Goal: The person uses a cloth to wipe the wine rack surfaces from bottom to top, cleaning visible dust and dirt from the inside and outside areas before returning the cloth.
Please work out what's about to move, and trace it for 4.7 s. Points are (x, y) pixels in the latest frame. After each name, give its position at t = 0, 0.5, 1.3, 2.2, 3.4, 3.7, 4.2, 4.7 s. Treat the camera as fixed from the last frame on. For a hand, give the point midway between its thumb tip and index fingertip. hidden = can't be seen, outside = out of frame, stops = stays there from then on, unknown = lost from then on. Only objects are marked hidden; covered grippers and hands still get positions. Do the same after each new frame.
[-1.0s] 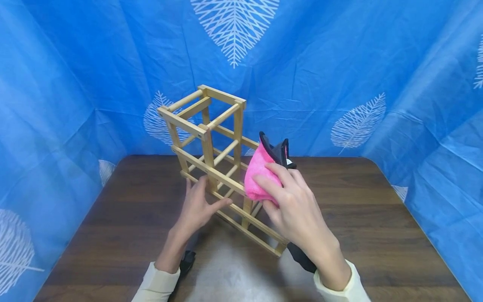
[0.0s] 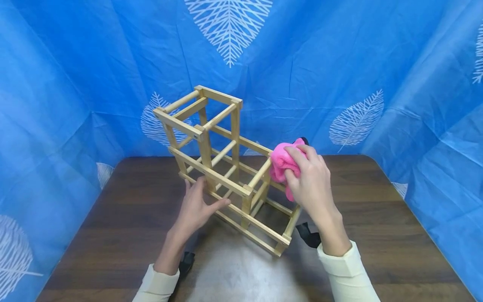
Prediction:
pink cloth with black edging: (288, 164) (286, 173) (282, 176) (281, 185) (283, 180) (274, 183) (269, 192) (269, 199)
right hand: (289, 159) (290, 162) (278, 182) (279, 178) (290, 170) (279, 176) (270, 188) (270, 196)

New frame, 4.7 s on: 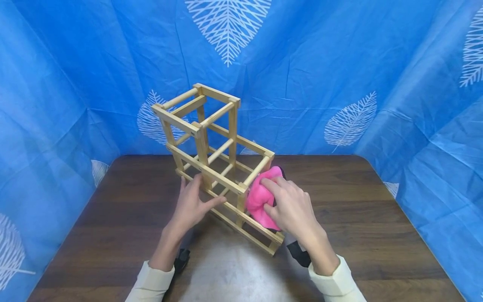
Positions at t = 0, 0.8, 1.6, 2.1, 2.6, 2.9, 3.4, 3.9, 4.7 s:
pink cloth with black edging: (265, 196) (278, 196) (313, 196) (310, 209) (306, 220) (303, 225) (290, 235) (286, 244) (293, 247)
left hand: (218, 187) (217, 187) (216, 187) (216, 187) (216, 186) (216, 187) (216, 186) (216, 185) (203, 180)
right hand: (266, 194) (282, 191) (325, 189) (319, 199) (312, 214) (313, 219) (298, 226) (290, 237) (296, 234)

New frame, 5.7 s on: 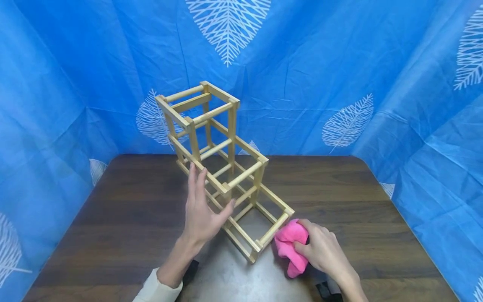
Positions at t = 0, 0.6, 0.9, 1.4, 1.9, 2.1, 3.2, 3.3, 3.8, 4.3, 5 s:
pink cloth with black edging: (292, 246) (299, 238) (299, 240) (286, 210) (275, 195) (266, 186) (251, 146) (252, 150) (253, 165) (246, 156) (248, 142)
left hand: (221, 185) (202, 178) (197, 174) (195, 166) (192, 167) stops
right hand: (297, 234) (303, 228) (303, 228) (292, 201) (283, 189) (274, 180) (257, 141) (257, 144) (257, 163) (251, 151) (253, 133)

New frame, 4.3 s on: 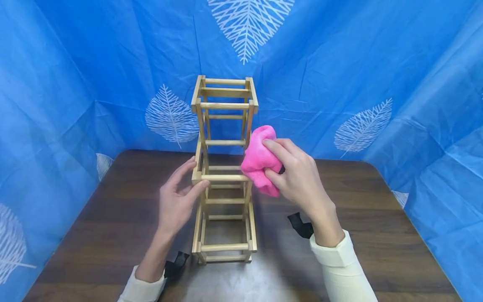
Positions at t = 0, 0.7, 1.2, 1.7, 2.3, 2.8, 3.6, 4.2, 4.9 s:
pink cloth with black edging: (262, 159) (262, 144) (264, 158) (258, 167) (206, 176) (223, 176) (253, 176) (276, 174) (256, 168)
right hand: (267, 155) (268, 135) (268, 149) (262, 168) (202, 185) (224, 185) (261, 179) (286, 169) (263, 162)

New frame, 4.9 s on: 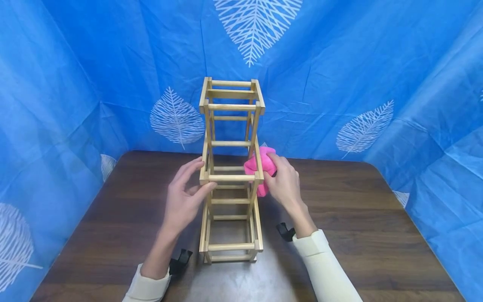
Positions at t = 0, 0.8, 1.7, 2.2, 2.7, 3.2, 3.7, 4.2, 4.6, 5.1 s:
pink cloth with black edging: (261, 169) (267, 188) (274, 226) (272, 233) (243, 245) (229, 250) (255, 247) (247, 254) (239, 253) (228, 250)
right hand: (268, 163) (271, 182) (278, 219) (276, 228) (245, 249) (226, 268) (260, 255) (241, 264) (231, 269) (224, 262)

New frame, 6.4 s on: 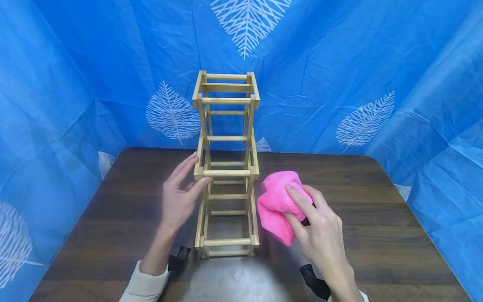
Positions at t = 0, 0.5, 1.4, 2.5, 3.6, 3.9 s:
wooden wine rack: (226, 164) (225, 164) (225, 163) (224, 163) (236, 168) (237, 167)
pink cloth with black edging: (283, 206) (259, 215) (255, 215) (263, 204) (290, 203) (291, 203)
left hand: (206, 168) (203, 166) (201, 166) (210, 186) (209, 219) (211, 220)
right hand: (285, 203) (260, 215) (254, 210) (263, 199) (292, 199) (293, 199)

